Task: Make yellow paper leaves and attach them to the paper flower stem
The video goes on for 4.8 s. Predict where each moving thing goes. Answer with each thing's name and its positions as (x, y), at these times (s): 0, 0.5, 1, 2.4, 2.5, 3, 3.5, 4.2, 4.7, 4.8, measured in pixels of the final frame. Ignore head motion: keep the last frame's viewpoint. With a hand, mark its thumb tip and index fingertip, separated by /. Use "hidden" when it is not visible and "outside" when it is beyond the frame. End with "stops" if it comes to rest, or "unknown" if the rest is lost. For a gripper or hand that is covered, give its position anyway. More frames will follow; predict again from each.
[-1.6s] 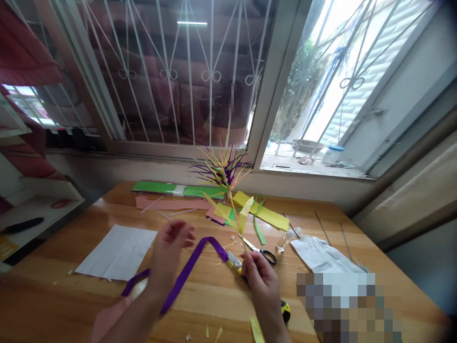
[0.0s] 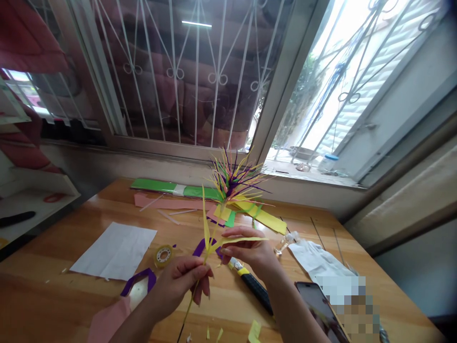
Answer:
paper flower with yellow leaves: (218, 215) (210, 215) (201, 214) (205, 216) (207, 216) (210, 221) (209, 220) stops
left hand: (209, 265)/(211, 279) (203, 265)/(206, 279) (199, 263)/(202, 275) (202, 270)/(206, 281) (204, 271)/(207, 283) (206, 275)/(210, 288) (205, 276)/(209, 290) (204, 281)/(208, 293) stops
right hand: (224, 251)/(223, 237) (222, 246)/(225, 243) (243, 238)/(245, 235) (235, 240)/(231, 221) (231, 244)/(226, 230) (215, 255)/(211, 252) (221, 248)/(224, 248) (247, 237)/(246, 237) (253, 231)/(250, 228) (256, 229)/(254, 225)

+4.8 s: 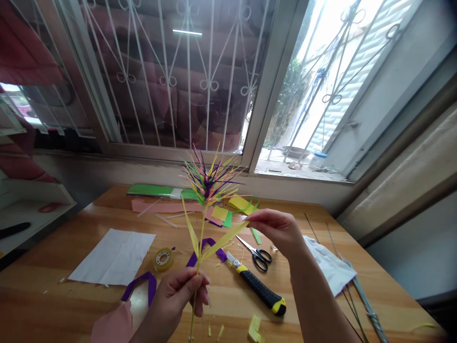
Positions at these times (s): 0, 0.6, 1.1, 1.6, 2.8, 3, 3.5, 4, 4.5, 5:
paper flower with yellow leaves: (204, 217) (188, 209) (200, 209) (203, 211) (213, 213) (211, 212) (217, 214) (222, 213) (214, 214) (228, 212)
left hand: (202, 276)/(207, 286) (203, 244)/(207, 247) (167, 222)/(170, 209) (174, 212)/(180, 209) (193, 215)/(198, 214) (190, 217)/(194, 215) (182, 216)/(183, 215) (190, 218)/(198, 201) (197, 212)/(199, 211) (216, 253)/(218, 251)
right hand: (249, 224)/(247, 221) (212, 259)/(212, 258) (226, 266)/(226, 273) (231, 267)/(231, 276) (231, 271)/(231, 277) (230, 272)/(231, 280) (232, 271)/(231, 277) (232, 270)/(232, 275) (232, 273)/(231, 278) (231, 274)/(229, 278)

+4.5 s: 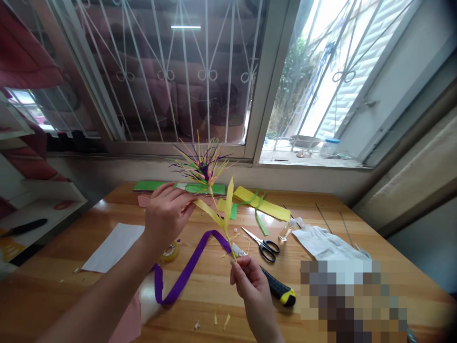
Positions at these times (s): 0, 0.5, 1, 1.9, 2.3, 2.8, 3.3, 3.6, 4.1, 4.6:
paper flower with yellow leaves: (216, 204) (229, 202) (211, 209) (221, 219) (214, 219) (215, 219) (214, 220) (215, 220) (217, 221) (214, 219)
left hand: (196, 201)/(198, 200) (217, 242)/(220, 241) (217, 258)/(222, 273) (219, 281)/(225, 299) (217, 285)/(223, 302) (220, 292)/(224, 312) (216, 291)/(222, 310) (218, 291)/(224, 310) (221, 293)/(226, 314) (216, 290)/(221, 309)
right hand: (235, 262)/(235, 268) (233, 263)/(233, 268) (257, 245)/(262, 234) (243, 202)/(237, 203) (254, 213)/(254, 198) (236, 223)/(234, 217) (256, 210)/(256, 205) (257, 217)/(254, 197) (243, 229)/(233, 210) (253, 213)/(247, 209)

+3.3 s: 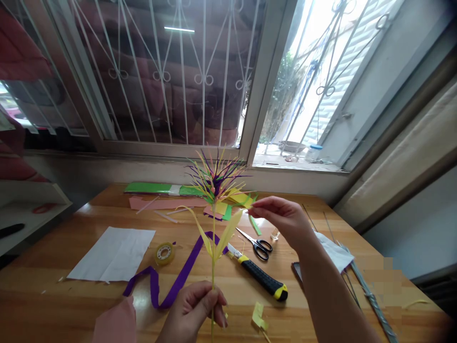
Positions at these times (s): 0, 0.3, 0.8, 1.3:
right hand: (256, 210)/(255, 206) (256, 217)/(253, 198) (244, 228)/(234, 210) (253, 213)/(248, 209)

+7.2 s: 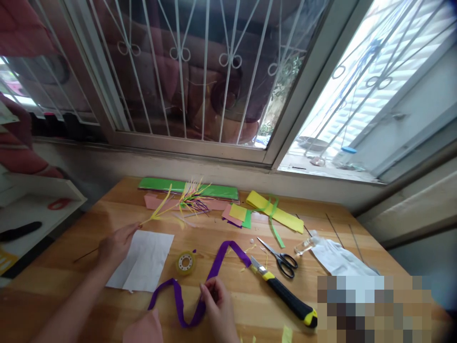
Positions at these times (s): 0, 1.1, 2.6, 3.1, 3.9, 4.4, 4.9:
paper flower with yellow leaves: (170, 209) (182, 198) (184, 201) (185, 198) (199, 188) (195, 202) (188, 205)
white paper sheet: (141, 261) (141, 261) (141, 261) (141, 261) (145, 295) (129, 302) (129, 301)
left hand: (132, 231)/(139, 224) (164, 207)/(164, 203) (165, 210)/(165, 204) (162, 207)/(165, 204) (181, 211)/(180, 214) (191, 239)/(191, 241) (188, 243)/(189, 246)
right hand: (202, 283)/(203, 293) (197, 292)/(198, 297) (197, 293)/(198, 298) (197, 292)/(198, 298) (239, 262)/(237, 265) (225, 264)/(222, 265) (250, 233)/(247, 233)

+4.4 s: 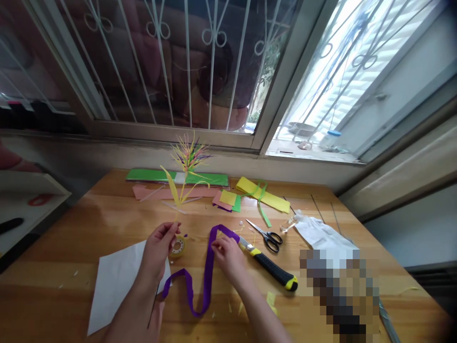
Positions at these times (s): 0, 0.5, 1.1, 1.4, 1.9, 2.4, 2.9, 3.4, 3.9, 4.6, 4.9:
paper flower with yellow leaves: (182, 188) (175, 191) (185, 185) (189, 187) (191, 191) (193, 188) (185, 184) (187, 186) (187, 187) (181, 190) (178, 192)
narrow green paper strip: (261, 207) (261, 207) (259, 199) (259, 199) (259, 199) (271, 202) (273, 197) (271, 199) (263, 216) stops
folded yellow crepe paper: (263, 195) (263, 195) (263, 195) (263, 195) (263, 195) (260, 199) (259, 196) (259, 196) (266, 195) (255, 201) (255, 202)
white paper sheet: (121, 284) (122, 283) (126, 279) (125, 278) (125, 278) (125, 278) (112, 275) (113, 273) (109, 275) (102, 232) (101, 233)
roll of clear yellowish tape: (176, 247) (176, 247) (176, 247) (176, 247) (176, 247) hidden hidden hidden hidden (154, 229) (154, 230)
left hand: (179, 222)/(180, 225) (176, 226)/(178, 230) (184, 208)/(183, 211) (189, 206)/(189, 210) (190, 208)/(191, 210) (190, 208)/(191, 210) (175, 200)/(174, 201) (176, 202)/(176, 203) (175, 201)/(175, 203) (160, 198)/(162, 197) (156, 200)/(158, 201)
right hand: (215, 244)/(212, 246) (239, 215)/(237, 216) (259, 208)/(261, 206) (257, 209)/(259, 206) (254, 213)/(254, 207) (266, 208)/(276, 199) (258, 209)/(265, 198) (256, 210)/(256, 210) (281, 196)/(280, 197) (262, 224)/(264, 216) (265, 230)/(260, 217)

